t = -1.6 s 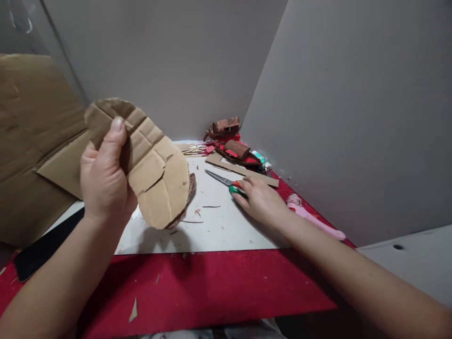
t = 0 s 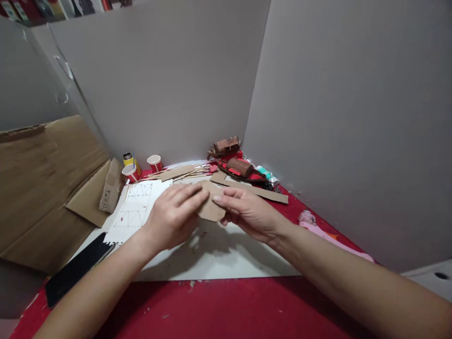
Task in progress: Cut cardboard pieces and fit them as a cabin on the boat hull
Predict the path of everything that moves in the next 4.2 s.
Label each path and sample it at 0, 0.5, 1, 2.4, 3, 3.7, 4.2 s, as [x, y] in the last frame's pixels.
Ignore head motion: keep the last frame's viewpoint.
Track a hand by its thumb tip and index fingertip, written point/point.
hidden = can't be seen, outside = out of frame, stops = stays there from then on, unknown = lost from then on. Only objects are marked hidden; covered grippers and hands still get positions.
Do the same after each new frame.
rounded creased cardboard piece: [210, 201] [222, 178] [203, 211] [197, 222] [198, 223] stops
brown woven boat hull: [182, 228] [182, 228] [182, 228] [191, 238] [194, 237] [185, 238] [188, 239]
left hand: [194, 211]/[207, 195] [189, 200]/[193, 200] [185, 200]/[191, 182] [186, 219]/[193, 218] [188, 220]/[193, 220] [178, 227]/[193, 224] [187, 224]/[194, 220]
right hand: [211, 197]/[213, 206] [228, 201]/[226, 198] [215, 217]/[219, 222] [207, 229]/[206, 233] [210, 229]/[211, 221] [206, 234]/[191, 216] [209, 234]/[190, 216]

